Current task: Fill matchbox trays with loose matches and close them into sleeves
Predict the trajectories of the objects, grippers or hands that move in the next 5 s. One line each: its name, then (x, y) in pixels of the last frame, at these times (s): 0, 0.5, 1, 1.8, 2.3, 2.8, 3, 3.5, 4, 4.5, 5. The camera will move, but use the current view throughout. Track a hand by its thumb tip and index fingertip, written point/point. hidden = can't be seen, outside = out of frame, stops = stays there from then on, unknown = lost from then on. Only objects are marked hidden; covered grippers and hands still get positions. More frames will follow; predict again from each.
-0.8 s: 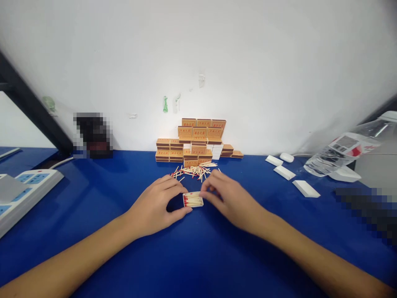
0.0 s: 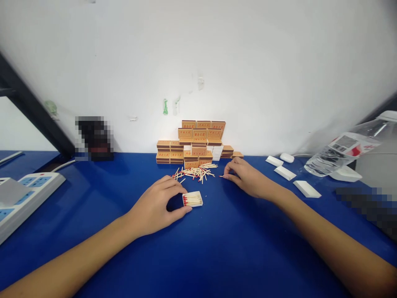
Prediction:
white matchbox tray with matches: (192, 199) (191, 199) (190, 197) (192, 200) (193, 200) (196, 206) (197, 205) (198, 202) (195, 206) (199, 204) (196, 203)
red-tipped wooden match: (222, 176) (191, 195) hidden hidden hidden hidden hidden hidden hidden hidden hidden
red-tipped wooden match: hidden hidden hidden hidden hidden hidden hidden hidden (203, 181) (204, 183) (197, 194)
left hand: (190, 208)/(190, 197) (190, 205)/(190, 193) (188, 206)/(188, 195) (189, 209)/(189, 198) (192, 209)/(190, 197) (200, 228)/(189, 213) (198, 221)/(190, 212) (190, 207)/(192, 201) (199, 223)/(192, 204) (199, 215)/(193, 202) (193, 210)/(190, 200)
right hand: (224, 175)/(225, 177) (195, 192)/(195, 197) (206, 176)/(194, 174) (202, 191)/(204, 194) (198, 190)/(201, 196) (199, 196)/(201, 199) (196, 200)/(198, 206) (206, 193)/(202, 198) (203, 198)/(198, 201) (209, 179)/(207, 181) (201, 190)/(201, 194)

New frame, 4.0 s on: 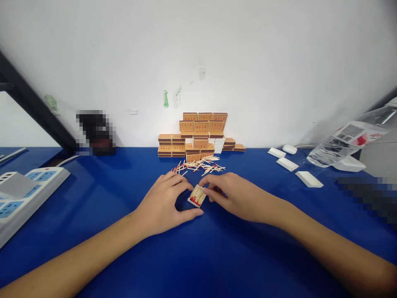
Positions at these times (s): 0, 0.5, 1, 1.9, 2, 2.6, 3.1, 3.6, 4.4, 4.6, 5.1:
red-tipped wooden match: (205, 172) (206, 174) (199, 184) (195, 184) (195, 185) hidden hidden hidden hidden hidden hidden
small bunch of red-tipped matches: hidden hidden hidden hidden hidden hidden (220, 176) (217, 178) (202, 194) stops
left hand: (202, 212)/(194, 195) (202, 204)/(196, 193) (195, 200)/(193, 190) (194, 201)/(192, 190) (193, 200)/(191, 190) (195, 201)/(193, 192) (193, 197)/(192, 187) (192, 198)/(192, 188) (197, 205)/(198, 195) stops
right hand: (205, 188)/(201, 191) (211, 171)/(209, 172) (203, 181)/(203, 184) (197, 184)/(200, 186) (198, 184)/(201, 186) (205, 184)/(205, 187) (220, 167)/(220, 169) (221, 178)/(226, 183) (213, 188)/(212, 193) (213, 191)/(211, 196) (212, 191)/(211, 195)

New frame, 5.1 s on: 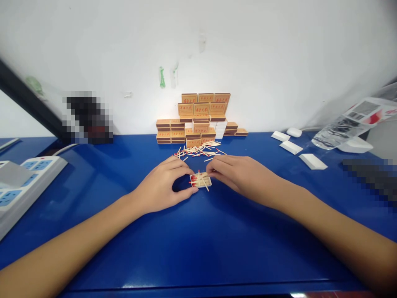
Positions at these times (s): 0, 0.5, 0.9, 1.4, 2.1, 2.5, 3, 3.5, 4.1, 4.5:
left hand: (197, 189)/(196, 180) (197, 188)/(197, 178) (197, 188)/(196, 177) (197, 188)/(197, 178) (197, 187)/(196, 178) (197, 188)/(197, 178) (197, 188)/(194, 175) (188, 184)/(189, 185) (194, 186)/(197, 186) (195, 183)/(196, 184)
right hand: (213, 174)/(212, 178) (209, 172)/(210, 176) (208, 172)/(207, 174) (211, 172)/(209, 171) (206, 187)/(201, 190) (203, 180)/(199, 182) (213, 177)/(211, 179) (213, 177)/(212, 180) (209, 175)/(200, 173) (208, 178)/(207, 179)

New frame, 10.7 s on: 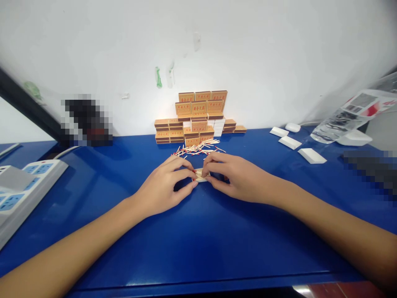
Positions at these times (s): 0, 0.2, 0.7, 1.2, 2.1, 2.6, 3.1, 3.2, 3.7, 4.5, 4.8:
red-tipped wooden match: hidden hidden hidden hidden hidden hidden hidden (219, 148) (205, 163) hidden hidden
left hand: (197, 182)/(200, 181) (196, 181)/(200, 176) (195, 180)/(199, 177) (194, 180)/(197, 177) (195, 180)/(198, 171) (196, 182)/(197, 173) (197, 185)/(197, 174) (198, 185)/(197, 175) (197, 186)/(196, 175) (198, 187)/(194, 177) (198, 187)/(194, 178)
right hand: (211, 178)/(204, 181) (207, 176)/(201, 176) (205, 179)/(199, 177) (208, 174)/(198, 173) (206, 181)/(202, 175) (216, 154)/(213, 152) (218, 154)/(222, 157) (222, 147)/(223, 152) (209, 162)/(212, 165) (218, 153)/(220, 164) (223, 156)/(217, 157)

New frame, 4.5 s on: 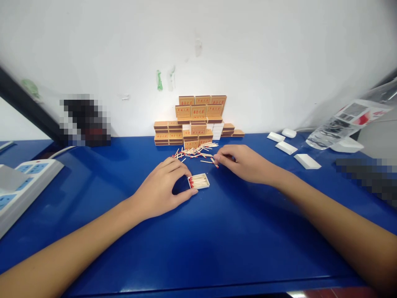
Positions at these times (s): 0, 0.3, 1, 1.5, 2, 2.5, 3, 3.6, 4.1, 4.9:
pair of red-tipped matches: (215, 162) (214, 164) (214, 164) (214, 164) (214, 164) (216, 165) (199, 181) hidden hidden hidden
right hand: (217, 157)/(218, 167) (221, 160)/(216, 161) (220, 165)/(221, 166) (217, 165)/(219, 169) (217, 162)/(214, 164) (219, 162)/(223, 167) (204, 179)/(205, 183) (207, 176)/(203, 179) (203, 178)/(199, 182) (211, 169)/(203, 170)

